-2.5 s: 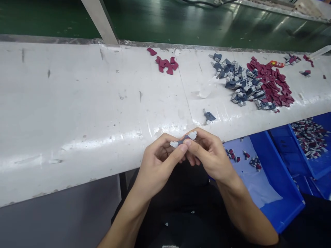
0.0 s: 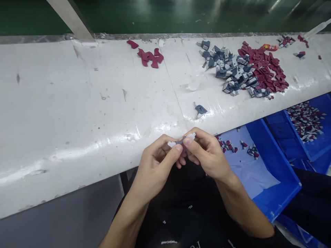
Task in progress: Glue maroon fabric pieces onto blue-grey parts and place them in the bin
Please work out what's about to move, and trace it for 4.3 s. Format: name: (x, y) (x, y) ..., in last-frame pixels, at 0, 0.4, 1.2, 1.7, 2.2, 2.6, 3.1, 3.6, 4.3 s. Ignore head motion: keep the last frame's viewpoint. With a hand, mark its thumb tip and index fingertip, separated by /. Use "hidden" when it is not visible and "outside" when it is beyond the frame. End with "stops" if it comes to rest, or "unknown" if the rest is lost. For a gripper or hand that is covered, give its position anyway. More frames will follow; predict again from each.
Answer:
blue-grey part with maroon fabric attached: (182, 142) (192, 139) hidden hidden hidden hidden hidden hidden hidden
blue-grey part with white ends: (200, 110) (200, 110) (200, 110) (200, 110) (170, 124) (163, 128) stops
translucent glue bottle: (195, 83) (195, 83) (195, 83) (195, 83) (195, 83) (197, 79) (194, 104) (189, 107) (182, 110)
left hand: (183, 143)/(185, 149) (198, 147)/(195, 151) (173, 123)/(164, 120) (173, 128)/(165, 122) (179, 130)/(168, 120) (168, 130)/(162, 127) (167, 130)/(160, 127) (168, 130)/(161, 128) (168, 129)/(163, 127)
right hand: (183, 138)/(186, 149) (192, 143)/(200, 150) unknown

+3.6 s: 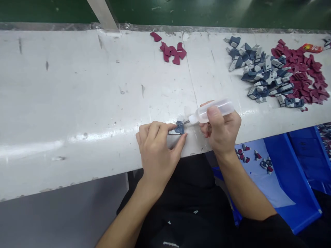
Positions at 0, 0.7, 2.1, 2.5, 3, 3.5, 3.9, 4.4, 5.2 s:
translucent glue bottle: (213, 111) (204, 114) (212, 117) (207, 118) (229, 107) (231, 84) (228, 92) stops
maroon fabric piece: (176, 59) (176, 59) (176, 59) (176, 59) (176, 59) (176, 59) (176, 59) (177, 55) (184, 127)
right hand: (206, 101)/(201, 110) (193, 108)/(197, 119) (198, 115)/(208, 127) (192, 116)/(202, 127) (218, 103)/(214, 107) (222, 88)/(232, 79) (238, 105)/(240, 101) (173, 58)/(174, 51) (174, 127)/(182, 124)

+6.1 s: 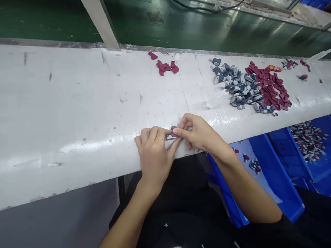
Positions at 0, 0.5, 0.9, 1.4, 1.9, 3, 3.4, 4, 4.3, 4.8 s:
blue-grey part with white ends: (172, 134) (178, 138) (183, 141) (185, 142) (190, 147) (195, 149) (195, 147) (195, 145) (195, 144) (192, 147)
maroon fabric piece: (174, 131) (180, 135) (185, 139) (186, 142) (190, 152) (195, 155) (195, 154) (195, 151) (194, 148) (192, 150)
left hand: (179, 136)/(171, 136) (182, 141)/(180, 137) (186, 147)/(183, 140) (186, 146)/(183, 144) (189, 153)/(190, 152) (196, 154)/(195, 154) (193, 150)/(193, 152) (196, 149)/(194, 151) (197, 151)/(191, 159) (192, 151)/(193, 154)
right hand: (169, 131)/(181, 131) (174, 140)/(178, 144) (178, 146)/(182, 150) (183, 150)/(190, 153) (185, 148)/(197, 154) (194, 146)/(199, 156) (198, 144)/(201, 155) (196, 145)/(205, 157) (194, 150)/(200, 154) (190, 151)/(198, 157)

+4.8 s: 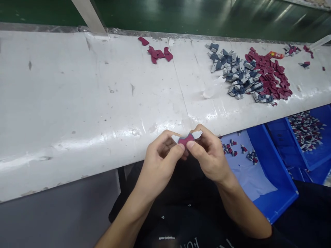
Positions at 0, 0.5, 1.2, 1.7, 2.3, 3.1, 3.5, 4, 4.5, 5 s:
blue-grey part with white ends: (186, 138) (188, 139) (188, 142) (192, 146) (190, 145) (243, 140) (230, 137) hidden hidden hidden
translucent glue bottle: (212, 90) (212, 90) (212, 90) (212, 90) (212, 90) (212, 90) (212, 90) (212, 90) (230, 74) (193, 106)
maroon fabric piece: (186, 141) (188, 142) (188, 144) (191, 149) (190, 148) (242, 144) hidden hidden hidden hidden
left hand: (186, 142)/(187, 145) (189, 142)/(190, 144) (195, 146)/(197, 153) (198, 156)/(194, 165) (194, 153)/(194, 162) (198, 142)/(189, 135) (180, 127)/(172, 120) (178, 128)/(172, 124) (178, 129)/(174, 126) (172, 132)/(170, 124)
right hand: (184, 142)/(191, 147) (189, 135)/(191, 152) (184, 141)/(193, 155) (186, 146)/(196, 163) (186, 142)/(195, 157) (248, 133)/(238, 139) (231, 128)/(233, 128) (267, 104)/(267, 103) (224, 78)/(226, 74) (190, 108)/(187, 108)

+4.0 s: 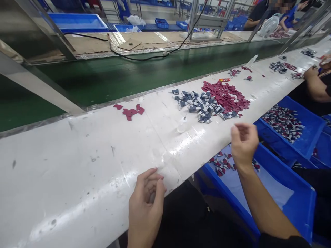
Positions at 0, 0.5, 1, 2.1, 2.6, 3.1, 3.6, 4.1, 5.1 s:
translucent glue bottle: (182, 126) (195, 108) (172, 147) (179, 149) (174, 157) (172, 155) (172, 153) (175, 155) (169, 158)
left hand: (161, 177)/(157, 171) (160, 179)/(159, 174) (156, 185)/(153, 175) (160, 174)/(155, 172) stops
right hand: (231, 124)/(233, 122) (192, 112)/(191, 109) (170, 151)/(166, 153) (169, 153)/(173, 149) (161, 160)/(174, 163) (160, 157)/(174, 161) (161, 153)/(173, 158) (163, 156)/(179, 162) (156, 162)/(170, 166)

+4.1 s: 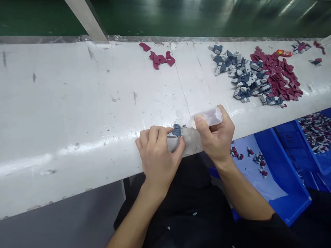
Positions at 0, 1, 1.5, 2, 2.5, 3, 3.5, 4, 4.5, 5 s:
translucent glue bottle: (208, 118) (200, 119) (225, 99) (221, 101) (220, 103) (216, 116) (214, 127) (208, 125) stops
right hand: (195, 114)/(209, 127) (186, 118)/(199, 128) (219, 102)/(224, 92) (209, 106)/(219, 96) (209, 108)/(220, 101) (203, 120)/(211, 109) (201, 128)/(206, 126) (195, 126)/(202, 126) (193, 129)/(201, 129) (193, 125)/(201, 130)

